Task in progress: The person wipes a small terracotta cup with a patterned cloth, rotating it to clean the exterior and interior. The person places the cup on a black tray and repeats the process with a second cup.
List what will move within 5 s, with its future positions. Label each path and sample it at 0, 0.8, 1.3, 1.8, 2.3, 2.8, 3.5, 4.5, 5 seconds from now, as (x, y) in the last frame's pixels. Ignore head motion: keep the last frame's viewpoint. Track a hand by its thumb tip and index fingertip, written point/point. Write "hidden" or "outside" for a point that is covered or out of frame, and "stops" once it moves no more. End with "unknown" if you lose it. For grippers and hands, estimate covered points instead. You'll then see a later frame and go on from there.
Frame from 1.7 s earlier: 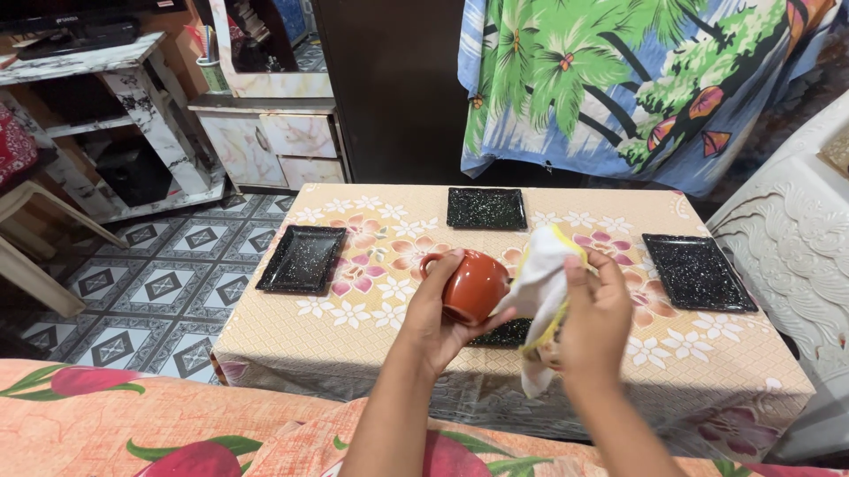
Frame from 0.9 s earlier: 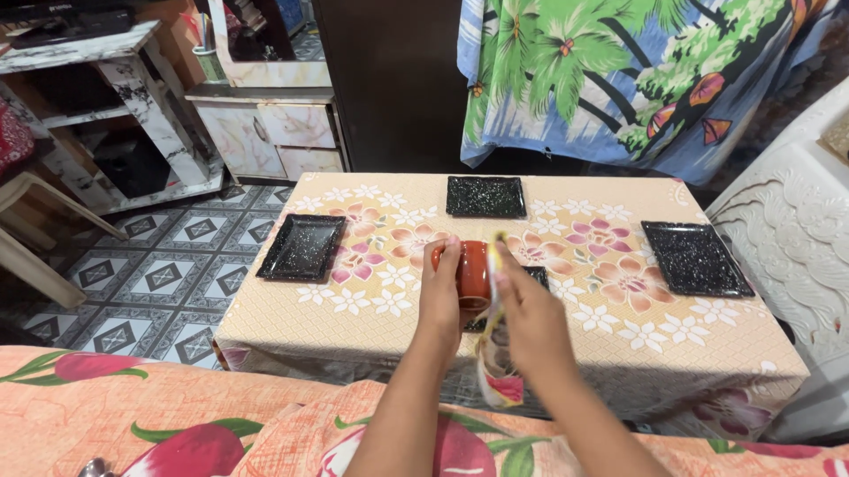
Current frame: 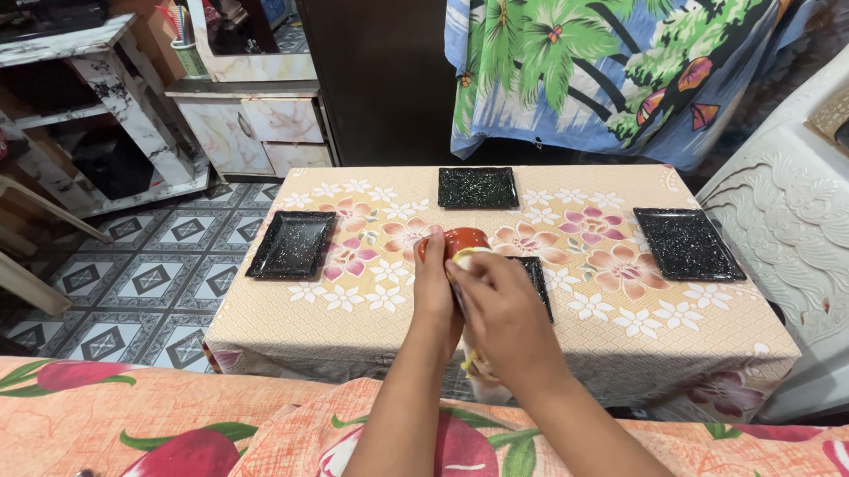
small terracotta cup: (460, 249) (481, 274) (515, 292) (472, 265) (442, 258) (483, 238) (502, 241) (494, 232) (480, 245)
white patterned cloth with yellow trim: (478, 347) (532, 320) (539, 315) (491, 310) (554, 292) (538, 254) (510, 290) (541, 249) (518, 253)
left hand: (435, 230)/(450, 238) (455, 240)/(473, 245) (499, 247)/(515, 260) (444, 231)/(478, 240) (417, 228)/(418, 232) (461, 203)/(472, 213) (485, 219)/(506, 235) (475, 202)/(493, 219) (469, 213)/(490, 234)
right hand: (461, 291)/(455, 266) (571, 243)/(559, 244) (591, 215)/(560, 231) (526, 263)/(515, 278) (569, 196)/(561, 216) (553, 191)/(545, 211) (528, 228)/(523, 239) (575, 192)/(558, 204) (486, 284)/(487, 270)

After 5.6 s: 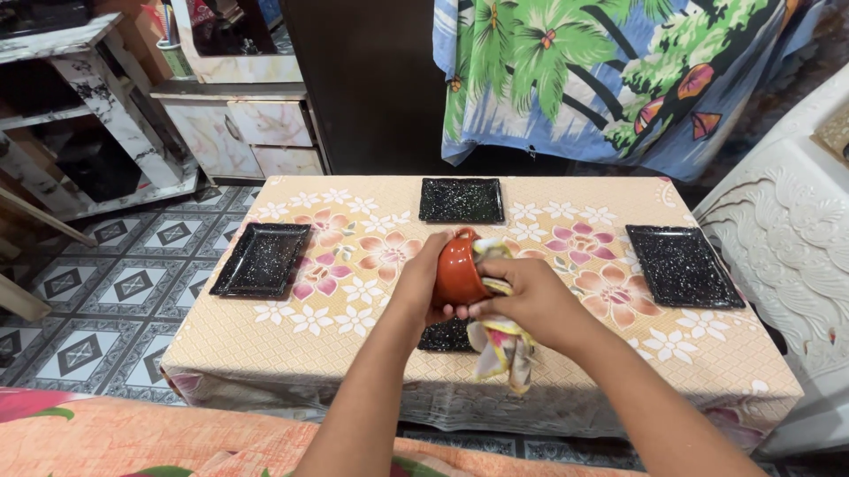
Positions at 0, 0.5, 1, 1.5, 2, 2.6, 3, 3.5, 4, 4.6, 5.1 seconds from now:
small terracotta cup: (460, 272) (482, 276) (452, 259) (447, 264) (452, 290) (447, 288) (449, 305) (444, 295) (435, 286) (449, 293) (443, 295)
white patterned cloth with yellow trim: (500, 331) (511, 337) (502, 223) (482, 245) (482, 277) (490, 281) (487, 298) (460, 378) (467, 308) (503, 318) (514, 309)
left hand: (446, 233)/(464, 261) (455, 226)/(488, 255) (448, 223)/(455, 231) (423, 225)/(468, 234) (444, 251)/(467, 269) (422, 253)/(449, 258) (444, 270)/(457, 278) (429, 258)/(439, 266) (414, 242)/(445, 247) (427, 254)/(440, 263) (428, 252)/(438, 262)
right hand: (474, 313)/(453, 284) (516, 278)/(520, 248) (480, 278)/(465, 243) (475, 302)/(468, 273) (473, 322)/(459, 311) (493, 303)/(489, 253) (482, 340)/(460, 325) (458, 345)/(444, 313) (457, 280)/(442, 268) (492, 266)/(499, 267) (510, 269)/(507, 255)

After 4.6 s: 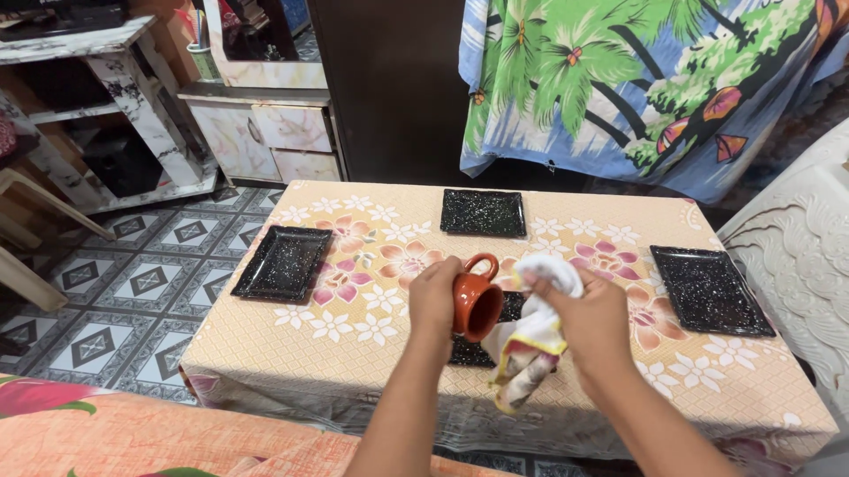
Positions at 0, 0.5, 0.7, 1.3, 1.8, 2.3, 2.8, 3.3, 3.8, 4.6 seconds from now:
small terracotta cup: (476, 303) (470, 305) (490, 318) (520, 299) (512, 309) (476, 303) (475, 315) (472, 316) (478, 311) (473, 304)
white patterned cloth with yellow trim: (533, 331) (544, 323) (525, 357) (532, 378) (546, 357) (496, 268) (462, 290) (516, 359) (521, 352) (504, 357)
left hand: (456, 263)/(468, 272) (457, 261)/(466, 271) (485, 275)/(483, 278) (520, 259)/(520, 274) (502, 262)/(511, 279) (457, 264)/(479, 278) (463, 263)/(498, 291) (452, 269)/(482, 285) (453, 271)/(468, 285) (452, 268)/(468, 284)
right hand: (525, 278)/(530, 280) (542, 283)/(538, 268) (510, 291)/(507, 296) (557, 271)/(544, 295) (544, 271)/(531, 266) (499, 312)/(486, 276) (501, 339)/(466, 311) (503, 310)/(473, 289) (518, 295)/(501, 280) (511, 309)/(489, 296)

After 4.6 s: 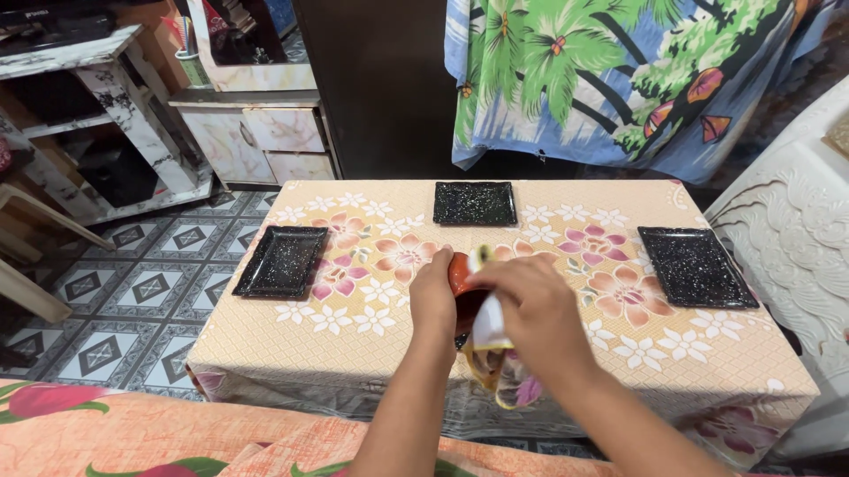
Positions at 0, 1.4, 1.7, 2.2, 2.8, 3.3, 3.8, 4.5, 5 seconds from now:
small terracotta cup: (464, 289) (462, 267) (474, 285) (468, 278) (524, 301) (458, 274) (463, 277) (467, 275) (495, 274)
white patterned cloth with yellow trim: (492, 334) (473, 310) (500, 328) (503, 304) (534, 372) (480, 319) (504, 328) (506, 311) (516, 341)
left hand: (443, 255)/(459, 270) (435, 254)/(466, 264) (447, 253)/(472, 267) (436, 247)/(462, 260) (515, 257)/(514, 267) (427, 240)/(445, 248) (433, 241)/(451, 250) (439, 237)/(461, 245) (469, 237)/(481, 257)
right hand: (497, 288)/(476, 277) (469, 308)/(443, 278) (513, 280)/(486, 250) (517, 259)/(496, 232) (549, 270)/(531, 284) (476, 279)/(466, 238) (509, 279)/(499, 260) (501, 265)/(492, 256) (527, 265)/(513, 255)

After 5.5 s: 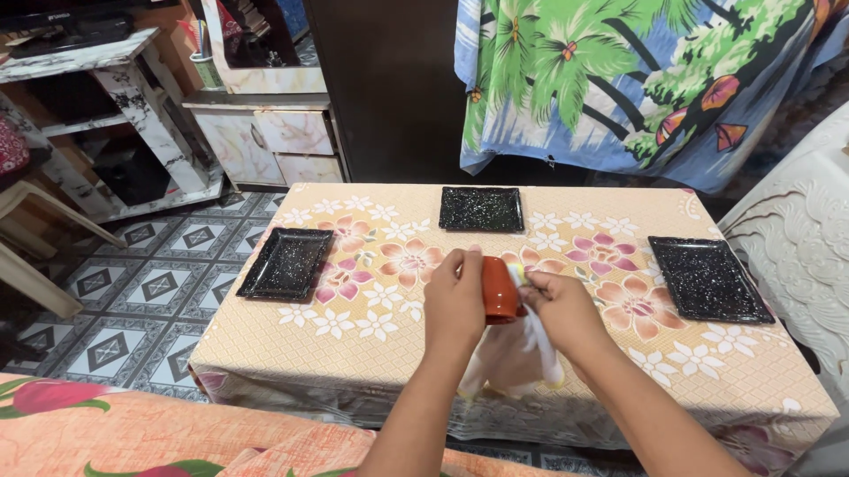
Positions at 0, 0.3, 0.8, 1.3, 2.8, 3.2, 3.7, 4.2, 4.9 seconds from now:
small terracotta cup: (497, 289) (489, 285) (463, 277) (467, 300) (476, 305) (471, 304) (471, 306) (459, 305) (506, 306)
white patterned cloth with yellow trim: (515, 347) (522, 361) (523, 347) (516, 336) (511, 314) (497, 335) (505, 331) (486, 336) (513, 372)
left hand: (474, 250)/(481, 269) (462, 252)/(478, 263) (431, 246)/(454, 251) (443, 262)/(477, 275) (454, 270)/(471, 284) (446, 275)/(476, 280) (445, 274)/(470, 282) (433, 271)/(469, 279) (484, 258)/(510, 291)
right hand: (524, 288)/(512, 281) (533, 271)/(511, 275) (506, 271)/(508, 256) (519, 304)/(517, 293) (513, 282)/(509, 270) (507, 302)/(505, 294) (518, 308)/(510, 295) (488, 336)/(475, 307) (542, 278)/(540, 276)

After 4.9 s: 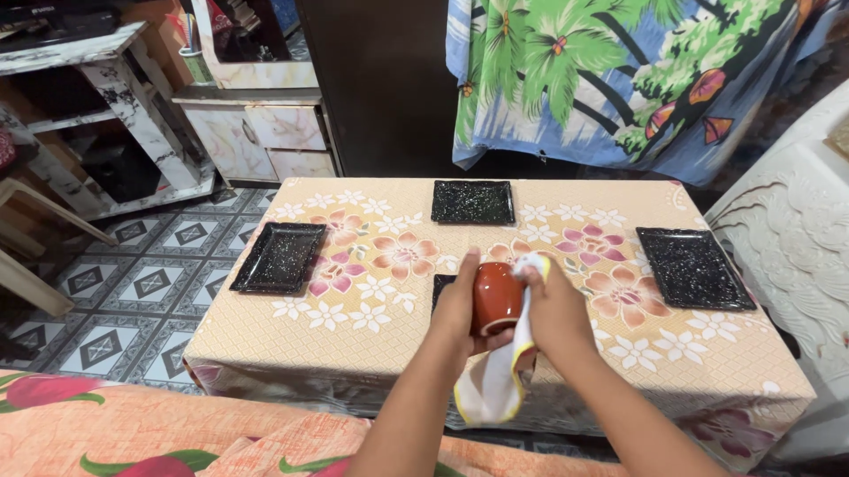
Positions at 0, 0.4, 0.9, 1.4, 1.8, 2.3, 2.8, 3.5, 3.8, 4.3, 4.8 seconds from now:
small terracotta cup: (496, 297) (510, 274) (514, 287) (474, 288) (471, 276) (479, 287) (533, 306) (671, 268) (703, 271) (724, 266) (721, 257)
white patterned cloth with yellow trim: (504, 360) (519, 320) (527, 334) (562, 336) (534, 334) (528, 344) (572, 358) (652, 348) (657, 349) (678, 343) (673, 338)
left hand: (475, 251)/(501, 283) (505, 246)/(500, 262) (510, 256)/(496, 272) (485, 269)/(448, 267) (494, 287)/(462, 258) (501, 308)/(470, 271) (545, 334)/(532, 285) (696, 297)/(685, 256) (702, 289)/(699, 246) (711, 282)/(708, 239) (704, 279)/(712, 245)
right hand: (531, 270)/(529, 268) (537, 252)/(538, 239) (550, 266)/(537, 283) (572, 272)/(584, 264) (506, 284)/(509, 259) (511, 297)/(501, 270) (560, 301)/(548, 289) (681, 267)/(676, 283) (698, 282)/(698, 290) (725, 275)/(724, 286) (727, 261)/(728, 276)

